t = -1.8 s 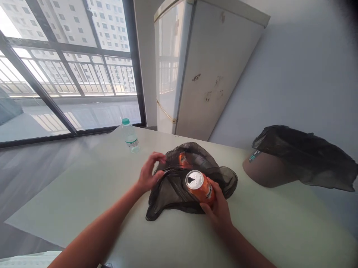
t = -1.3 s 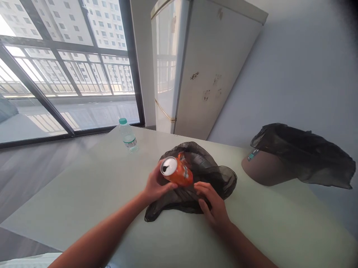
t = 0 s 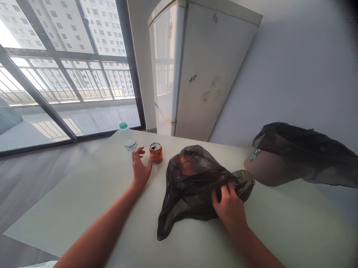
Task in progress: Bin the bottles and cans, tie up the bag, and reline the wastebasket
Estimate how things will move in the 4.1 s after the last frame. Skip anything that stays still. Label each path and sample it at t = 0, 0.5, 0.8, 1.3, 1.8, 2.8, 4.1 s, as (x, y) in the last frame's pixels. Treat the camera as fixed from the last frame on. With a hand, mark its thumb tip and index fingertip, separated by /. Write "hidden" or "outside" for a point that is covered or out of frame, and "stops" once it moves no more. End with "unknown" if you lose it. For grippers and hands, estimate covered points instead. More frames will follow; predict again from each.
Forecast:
black plastic trash bag: (197, 186) (199, 183) (202, 185) (202, 182) (206, 182) (194, 189) (198, 189)
clear bottle with teal cap: hidden hidden hidden hidden hidden (244, 185) (121, 163)
left hand: (152, 155)/(145, 149) (156, 161)/(156, 162) (160, 164)/(160, 166) (173, 180)/(181, 172) (175, 181)/(180, 174) (173, 175)/(178, 172) (113, 173)/(125, 156)
right hand: (216, 188)/(217, 185) (217, 185)/(216, 182) (223, 187)/(225, 186) (226, 186)/(228, 179) (234, 184)/(235, 174) (254, 187)/(245, 178) (217, 192)/(226, 202)

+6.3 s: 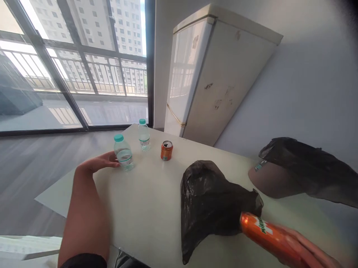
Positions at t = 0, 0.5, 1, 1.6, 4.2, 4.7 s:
black plastic trash bag: (211, 203) (211, 203) (211, 203) (211, 203) (222, 200) (221, 201)
orange soda can: hidden (220, 213) (167, 174) (159, 170) stops
left hand: (121, 163)/(130, 153) (38, 130)/(69, 134) (230, 258)/(210, 244) (210, 234)/(196, 226) (193, 184)/(198, 173) (195, 190)/(194, 175)

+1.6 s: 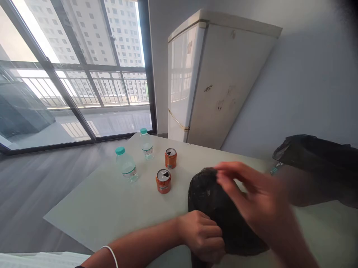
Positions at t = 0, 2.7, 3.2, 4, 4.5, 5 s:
black plastic trash bag: (218, 207) (232, 217) (229, 218) (232, 222) (234, 217) (232, 223)
left hand: (226, 256)/(209, 247) (201, 194)/(205, 182) (204, 201)/(202, 184) (210, 210)/(218, 200) (203, 216)/(222, 212) (199, 211)/(215, 221)

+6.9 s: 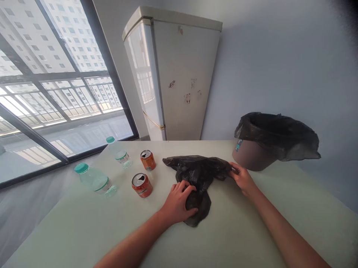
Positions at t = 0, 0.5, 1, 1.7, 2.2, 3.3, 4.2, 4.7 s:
black plastic trash bag: (197, 179) (204, 163) (183, 171) (187, 180) (188, 181) (197, 196) (217, 193) (229, 185)
left hand: (195, 209)/(196, 191) (173, 185)/(181, 178) (197, 201)/(200, 188) (191, 194)/(194, 195) (198, 205)/(199, 202) (199, 205)/(194, 209) (196, 200)/(193, 205) (191, 195)/(191, 200)
right hand: (224, 169)/(225, 165) (239, 167)/(238, 162) (202, 201)/(202, 203) (214, 218)/(209, 211) (198, 215)/(189, 211) (234, 176)/(244, 193) (260, 159)/(266, 176) (292, 156)/(291, 174)

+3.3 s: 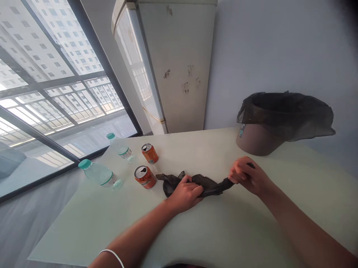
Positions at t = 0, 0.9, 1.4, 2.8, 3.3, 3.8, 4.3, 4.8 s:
black plastic trash bag: (199, 185) (219, 180) (232, 171) (170, 186) (173, 185) (178, 183) (209, 183) (225, 175)
left hand: (202, 193)/(198, 197) (199, 188)/(196, 193) (194, 184)/(194, 188) (204, 194)/(205, 199) (209, 195)/(206, 195) (202, 188)/(203, 191) stops
right hand: (236, 161)/(247, 178) (264, 141)/(271, 159) (301, 135)/(300, 154) (221, 183)/(220, 196) (227, 161)/(227, 176) (245, 151)/(242, 167) (264, 141)/(260, 156) (284, 135)/(277, 148)

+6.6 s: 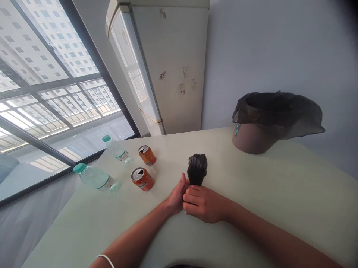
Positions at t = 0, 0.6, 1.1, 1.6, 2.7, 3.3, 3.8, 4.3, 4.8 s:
black plastic trash bag: (196, 170) (194, 173) (208, 179) (208, 190) (197, 177) (193, 187) (194, 185) (195, 175) (191, 176)
left hand: (187, 175)/(196, 190) (193, 179)/(191, 189) (200, 185)/(195, 197) (205, 192)/(199, 202) (194, 178)/(196, 187) (181, 171)/(201, 192) (197, 184)/(199, 185) (194, 177)/(193, 176) (179, 170)/(184, 177)
right hand: (186, 208)/(191, 213) (206, 172)/(200, 162) (203, 166)/(202, 169) (214, 157)/(218, 175) (196, 174)/(198, 175) (205, 176)/(193, 176) (206, 177)/(195, 167) (201, 169)/(202, 170) (196, 175)/(196, 177)

